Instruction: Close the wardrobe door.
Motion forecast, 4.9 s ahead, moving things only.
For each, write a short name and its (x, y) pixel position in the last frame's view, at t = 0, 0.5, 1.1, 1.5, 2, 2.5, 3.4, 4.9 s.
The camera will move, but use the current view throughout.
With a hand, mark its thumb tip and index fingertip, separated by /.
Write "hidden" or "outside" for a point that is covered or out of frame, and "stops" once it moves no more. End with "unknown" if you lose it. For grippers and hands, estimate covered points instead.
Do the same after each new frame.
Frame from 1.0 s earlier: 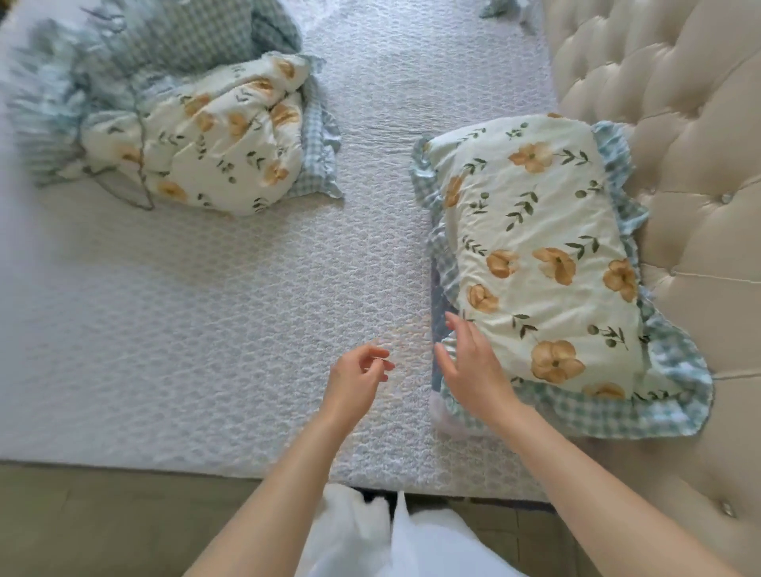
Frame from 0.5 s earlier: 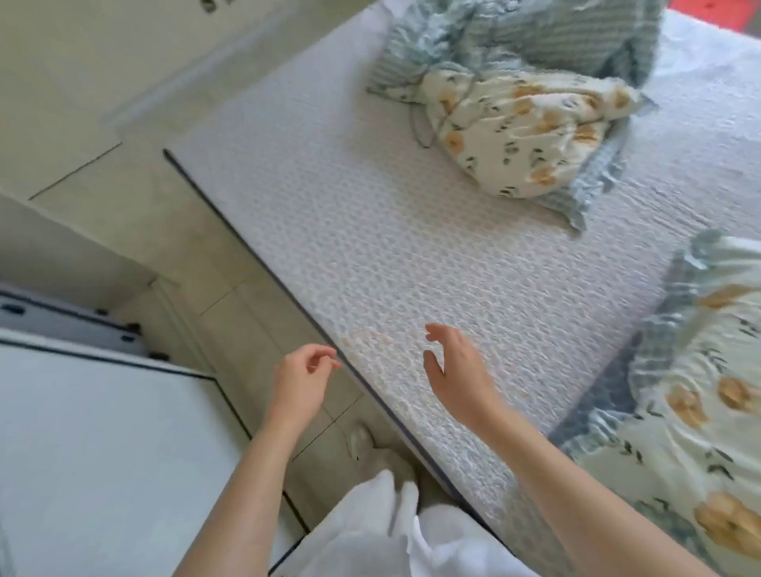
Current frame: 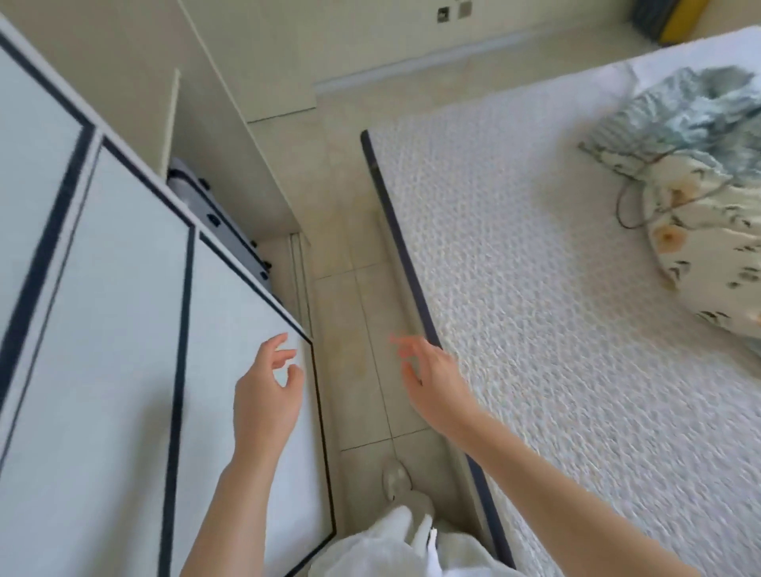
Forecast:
white sliding wardrobe door with black trim: (83, 345) (83, 345) outside (25, 338) (52, 276) (61, 213) (55, 154) (81, 95)
left hand: (291, 367)/(289, 338) (162, 315)/(161, 283) (33, 347)/(40, 314) (60, 348)/(16, 275) (82, 262)/(44, 200) (103, 172)/(84, 116) (107, 120)/(98, 88) (133, 58)/(121, 31)
right hand: (408, 360)/(398, 344) (238, 268)/(234, 266) (61, 213)/(101, 184) (45, 208)/(90, 182) (71, 155)/(103, 147) (99, 88)/(124, 88) (117, 26)/(139, 37) outside/(151, 7)

